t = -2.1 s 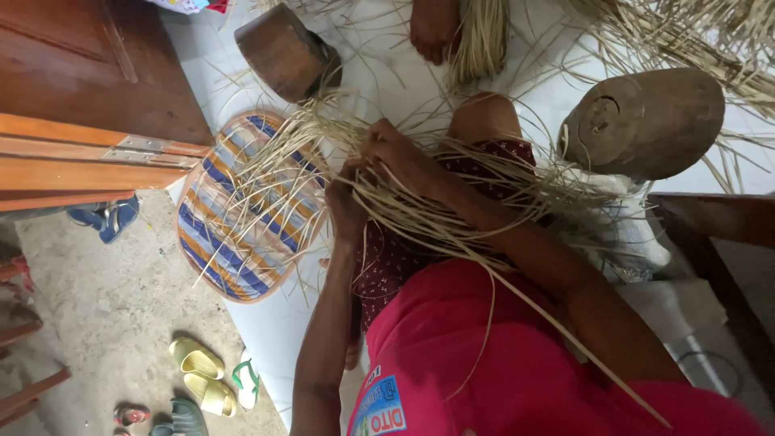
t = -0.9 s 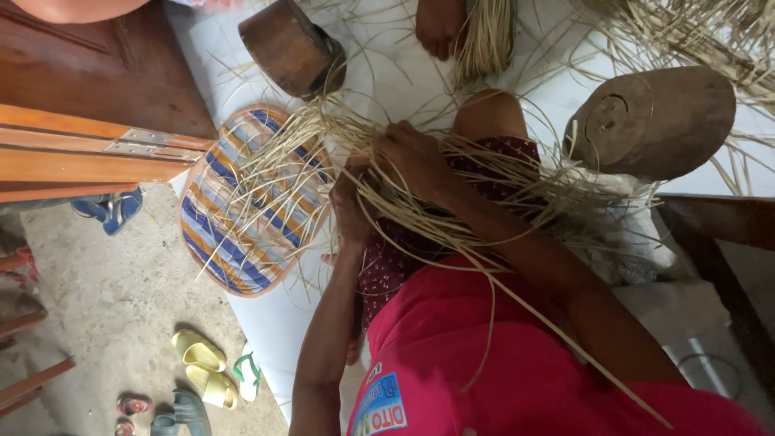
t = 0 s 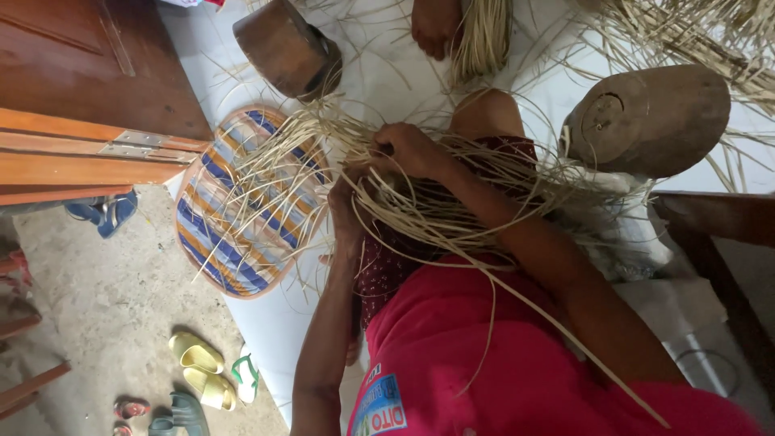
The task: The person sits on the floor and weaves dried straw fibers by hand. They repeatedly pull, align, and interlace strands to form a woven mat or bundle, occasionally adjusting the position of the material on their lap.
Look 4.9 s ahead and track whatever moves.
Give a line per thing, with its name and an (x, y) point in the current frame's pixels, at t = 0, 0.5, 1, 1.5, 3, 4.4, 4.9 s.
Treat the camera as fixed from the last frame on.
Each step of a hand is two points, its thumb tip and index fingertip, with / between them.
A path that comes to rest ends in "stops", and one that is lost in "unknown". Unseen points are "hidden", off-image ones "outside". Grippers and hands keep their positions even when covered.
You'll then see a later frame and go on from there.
partly woven straw piece: (375, 172) (374, 171) (380, 175) (385, 187) (374, 176) (346, 173) (373, 156)
left hand: (370, 178)/(373, 168) (373, 167)/(374, 168) (372, 163)/(369, 164) (163, 146)/(182, 142) (369, 192)/(366, 184) (359, 185)/(362, 188) (365, 175)/(364, 187)
right hand: (367, 165)/(377, 156) (370, 147)/(373, 146) (371, 221)/(376, 230) (422, 244)/(428, 255) (384, 199)/(388, 168) (351, 173)/(352, 175) (370, 191)/(370, 189)

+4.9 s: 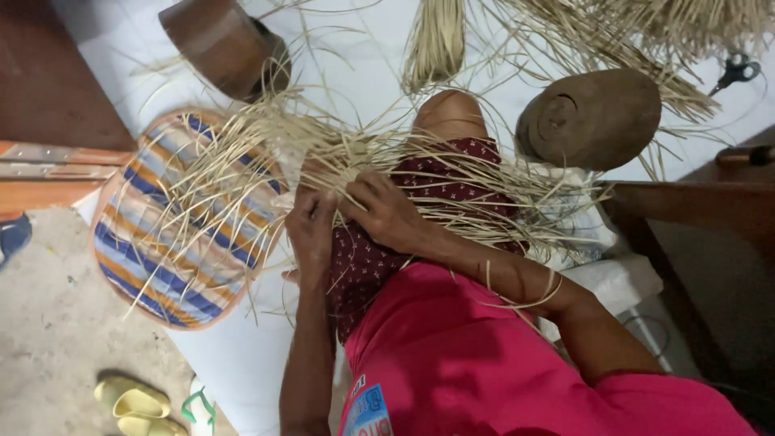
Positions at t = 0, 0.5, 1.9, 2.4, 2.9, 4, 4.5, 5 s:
partly woven straw piece: (348, 170) (335, 179) stops
single straw strand: hidden hidden hidden hidden hidden (445, 69) (368, 178) (327, 164)
left hand: (336, 188)/(334, 200) (328, 167)/(325, 189) (306, 189)/(313, 198) (288, 227)/(286, 218) (260, 272)/(247, 265) (259, 257)/(253, 241) (302, 176)/(322, 171) (65, 284)/(49, 289)
right hand: (346, 207)/(345, 204) (367, 227)/(350, 202) (459, 123)/(464, 136) (452, 74)/(452, 71) (453, 65)/(453, 69) (448, 57)/(451, 56) (375, 171)/(370, 171) (509, 62)/(509, 64)

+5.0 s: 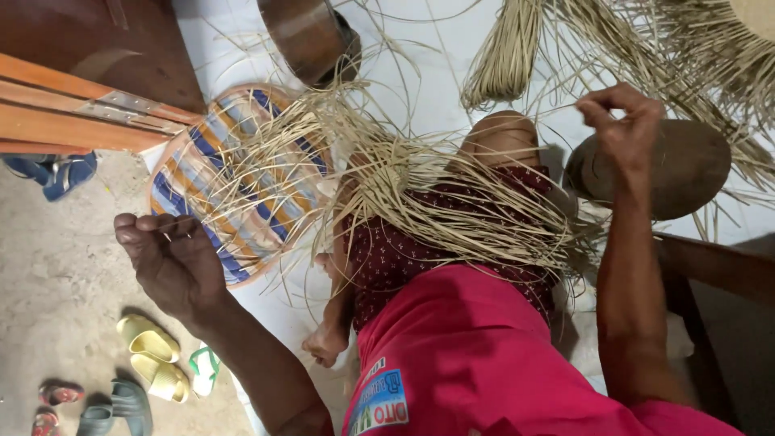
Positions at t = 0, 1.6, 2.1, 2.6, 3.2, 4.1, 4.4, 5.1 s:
partly woven straw piece: (381, 172) (381, 172) (381, 172) (381, 172) (380, 189) (374, 190) (382, 189) (377, 193)
single straw strand: (387, 163) (460, 114) (488, 205) (428, 224) (345, 211) (396, 172) hidden hidden
left hand: (139, 225)/(126, 226) (178, 171)/(200, 170) (470, 238)/(474, 236) (406, 235)/(410, 227) (274, 265)/(270, 260) (365, 198)/(364, 197) (362, 191)/(364, 189) (364, 204)/(373, 202)

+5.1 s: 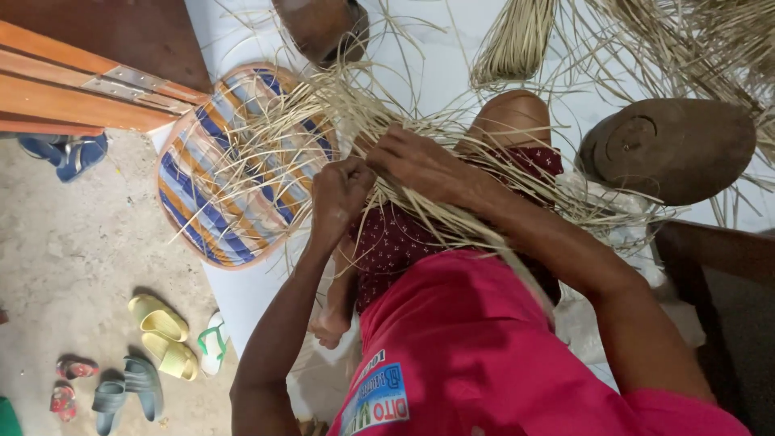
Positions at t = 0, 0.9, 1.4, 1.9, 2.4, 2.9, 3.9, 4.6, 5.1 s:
left hand: (369, 180)/(378, 179) (377, 173)/(378, 176) (378, 170)/(382, 170) (381, 173)/(387, 172) (376, 175)/(379, 168) (381, 168)/(390, 173) (384, 183)/(383, 186) (387, 172)/(390, 169) (388, 173)/(392, 167)
right hand: (383, 171)/(370, 163) (388, 175)/(383, 176) (385, 160)/(379, 160) (401, 175)/(386, 151) (377, 171)/(373, 159) (382, 157)/(375, 145) (379, 129)/(374, 138) (393, 159)/(388, 149) (390, 131)/(392, 131)

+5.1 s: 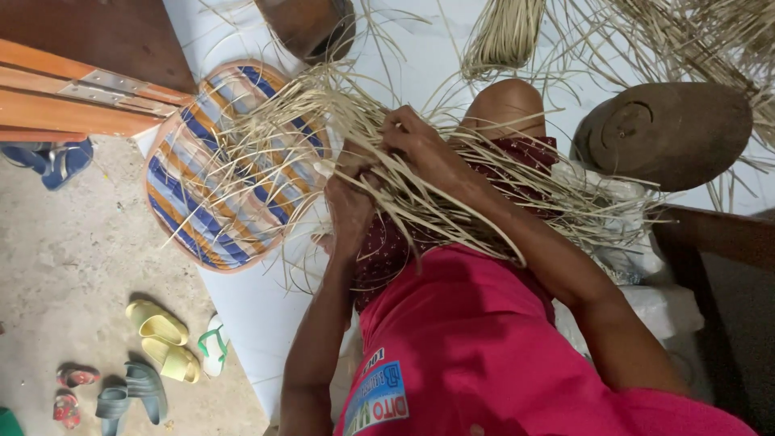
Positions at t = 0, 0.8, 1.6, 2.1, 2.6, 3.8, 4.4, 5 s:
partly woven straw piece: (378, 167) (377, 168) (388, 182) (388, 168) (393, 158) (393, 170) (398, 163) (398, 163)
left hand: (380, 170)/(384, 164) (389, 159)/(378, 150) (232, 88)/(243, 94) (348, 157)/(288, 139) (397, 144)/(390, 144) (357, 167)/(357, 162) (353, 174)/(353, 168) (353, 177)/(354, 175)
right hand: (380, 127)/(382, 126) (373, 151)/(384, 149) (412, 210)/(429, 246) (405, 226)/(423, 238) (408, 232)/(396, 210) (527, 51)/(524, 61) (522, 53)/(525, 48) (528, 35)/(525, 36)

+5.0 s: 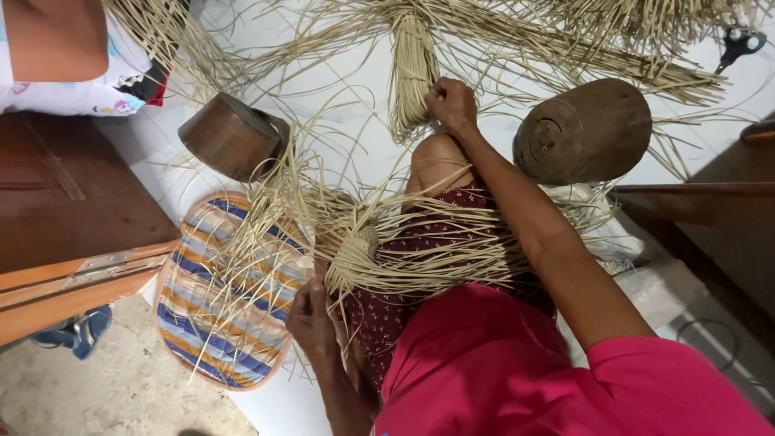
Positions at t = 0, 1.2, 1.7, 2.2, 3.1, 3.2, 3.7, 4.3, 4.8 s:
single straw strand: hidden hidden (441, 112) (434, 115) (447, 129) (442, 128) (402, 154) (347, 199) (352, 183)
left hand: (317, 283)/(319, 278) (310, 290)/(313, 282) (309, 292)/(312, 284) (284, 295)/(283, 287) (133, 337)/(127, 334) (131, 339)/(125, 336) (105, 354)/(93, 352) (329, 220)/(337, 215) (350, 231)/(352, 229)
right hand: (432, 96)/(430, 98) (435, 105)/(438, 105) (449, 96)/(450, 98) (433, 98)/(433, 97) (486, 74)/(490, 78) (490, 74)/(497, 79) (558, 38)/(565, 37) (341, 194)/(326, 164) (344, 160)/(344, 155)

